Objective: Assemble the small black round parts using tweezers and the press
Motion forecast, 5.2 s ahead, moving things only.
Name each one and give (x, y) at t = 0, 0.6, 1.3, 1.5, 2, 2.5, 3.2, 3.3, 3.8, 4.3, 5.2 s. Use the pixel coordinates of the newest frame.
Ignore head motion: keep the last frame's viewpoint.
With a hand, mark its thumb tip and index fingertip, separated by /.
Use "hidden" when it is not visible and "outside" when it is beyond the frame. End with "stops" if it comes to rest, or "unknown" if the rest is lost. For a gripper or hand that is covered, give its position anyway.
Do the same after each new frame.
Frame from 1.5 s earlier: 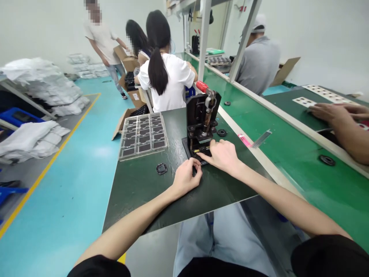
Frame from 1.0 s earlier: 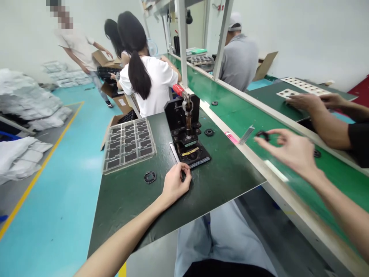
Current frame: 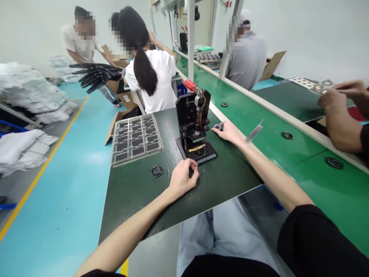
small black round part: (218, 128) (213, 177) (209, 180) stops
thin tweezers: hidden hidden (201, 146) (201, 145) (200, 146) (218, 157) (215, 168) (215, 168) (215, 168) (210, 171) (212, 169)
left hand: (194, 168)/(196, 167) (209, 179)/(208, 169) (213, 186)/(212, 172) (214, 189)/(211, 172) (214, 189)/(209, 174) (215, 190)/(209, 171) (215, 190)/(208, 171) (215, 191)/(208, 171) (216, 191)/(207, 169) (215, 189)/(205, 166) (216, 190)/(204, 171)
right hand: (212, 129)/(217, 129) (217, 184)/(209, 178) (200, 143)/(201, 152) (198, 144)/(197, 149) (195, 147)/(198, 151) (211, 163)/(213, 166) (209, 171)/(211, 175) (209, 171)/(211, 175) (209, 172)/(211, 176) (208, 172)/(211, 178) (218, 168)/(209, 166)

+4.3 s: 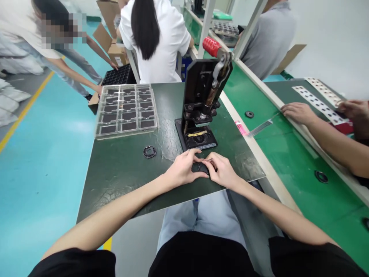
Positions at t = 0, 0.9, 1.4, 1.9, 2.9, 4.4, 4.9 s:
small black round part: (201, 168) (204, 168) (204, 168) (202, 169) (205, 168) (201, 137) (200, 139)
small black round part: (249, 114) (249, 114) (249, 114) (249, 114) (249, 114) (249, 114) (285, 170)
thin tweezers: (206, 160) (211, 159) (212, 159) (207, 160) (245, 156) (286, 143) (285, 161)
left hand: (208, 178)/(202, 154) (209, 180)/(200, 159) (209, 180)/(200, 159) (210, 180)/(200, 160) (209, 179)/(199, 160) (202, 143)/(192, 134) (198, 149)/(193, 140)
right hand: (205, 161)/(207, 168) (217, 159)/(208, 156) (215, 160)/(207, 157) (207, 164)/(206, 167) (236, 155)/(233, 154) (276, 142)/(279, 143) (266, 156)/(278, 160)

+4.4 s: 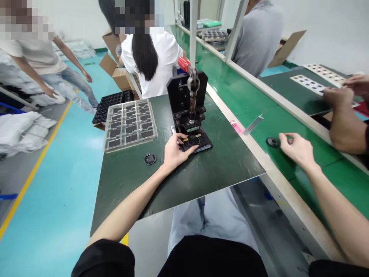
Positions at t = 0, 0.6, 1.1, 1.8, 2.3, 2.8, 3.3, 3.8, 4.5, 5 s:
small black round part: (272, 142) (258, 161) (167, 192) hidden hidden hidden (170, 182) (171, 180) (194, 173) (202, 169)
press lever with red handle: (184, 64) (184, 64) (184, 64) (208, 82) (226, 96) (211, 110) (203, 32) (184, 64) stops
thin tweezers: (287, 136) (284, 155) (217, 177) hidden hidden hidden hidden hidden hidden hidden
left hand: (196, 146)/(186, 139) (193, 152)/(187, 144) (206, 184)/(211, 177) (205, 182)/(211, 176) (204, 180)/(212, 176) (205, 179)/(206, 172) (200, 182)/(193, 174) (200, 180)/(202, 174) (200, 175)/(199, 167) (200, 174)/(200, 166)
right hand: (275, 136)/(280, 137) (264, 152)/(278, 154) (214, 177)/(216, 176) unknown

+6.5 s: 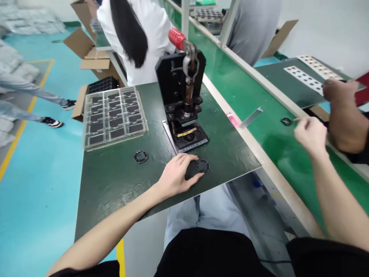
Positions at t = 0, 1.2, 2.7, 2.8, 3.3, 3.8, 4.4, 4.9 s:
small black round part: (202, 165) (196, 168) (199, 167) (199, 167) (198, 167) (198, 167) (198, 167) (196, 169)
thin tweezers: (300, 119) (196, 132) (212, 144) (217, 140) (202, 157) (202, 157) (202, 159) (198, 160)
right hand: (298, 111)/(291, 122) (196, 133)/(194, 137) (213, 147)/(208, 149) (219, 145)/(210, 141) (204, 157)/(200, 152) (202, 161)/(200, 163) (201, 160)/(201, 164) (197, 162)/(198, 168)

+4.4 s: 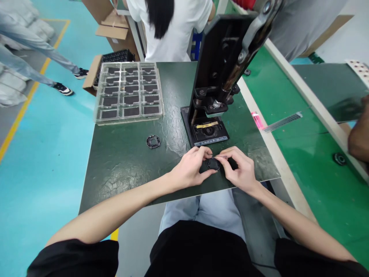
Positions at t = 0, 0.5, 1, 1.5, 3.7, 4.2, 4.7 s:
small black round part: (213, 164) (210, 165) (212, 163) (214, 163) (209, 136) stops
thin tweezers: (220, 156) (215, 157) (219, 154) (245, 148) hidden hidden hidden
left hand: (215, 172)/(211, 157) (213, 170)/(210, 158) (215, 171)/(210, 158) (216, 171)/(210, 156) (214, 151)/(195, 121) (213, 151)/(191, 117) (211, 146)/(190, 114)
right hand: (220, 157)/(219, 162) (214, 159)/(214, 165) (215, 155)/(216, 158) (244, 146)/(237, 147) unknown

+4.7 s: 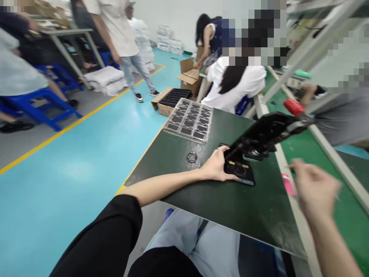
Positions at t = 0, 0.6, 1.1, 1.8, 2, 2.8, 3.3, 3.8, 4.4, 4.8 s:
small black round part: (239, 170) (247, 165) (277, 189) outside outside stops
small black round part: (273, 102) (273, 102) (273, 102) (273, 102) (273, 102) (286, 228) (242, 194) (238, 197) stops
thin tweezers: hidden hidden hidden hidden hidden hidden (291, 195) (248, 163) stops
left hand: (240, 181)/(231, 149) (237, 174)/(229, 151) (237, 172)/(228, 150) (237, 171)/(229, 150) (237, 172)/(228, 149) (244, 206)/(250, 204) (243, 212)/(247, 205) (242, 210)/(247, 197) (241, 211)/(245, 197) (242, 211)/(243, 193)
right hand: (280, 163)/(276, 174) (237, 166)/(247, 168) (253, 187)/(256, 187) (364, 205)/outside (338, 200)/(340, 206) (278, 221)/(275, 220) (290, 202)/(274, 190) (251, 161)/(244, 164) (246, 161)/(240, 163) (244, 161)/(242, 166)

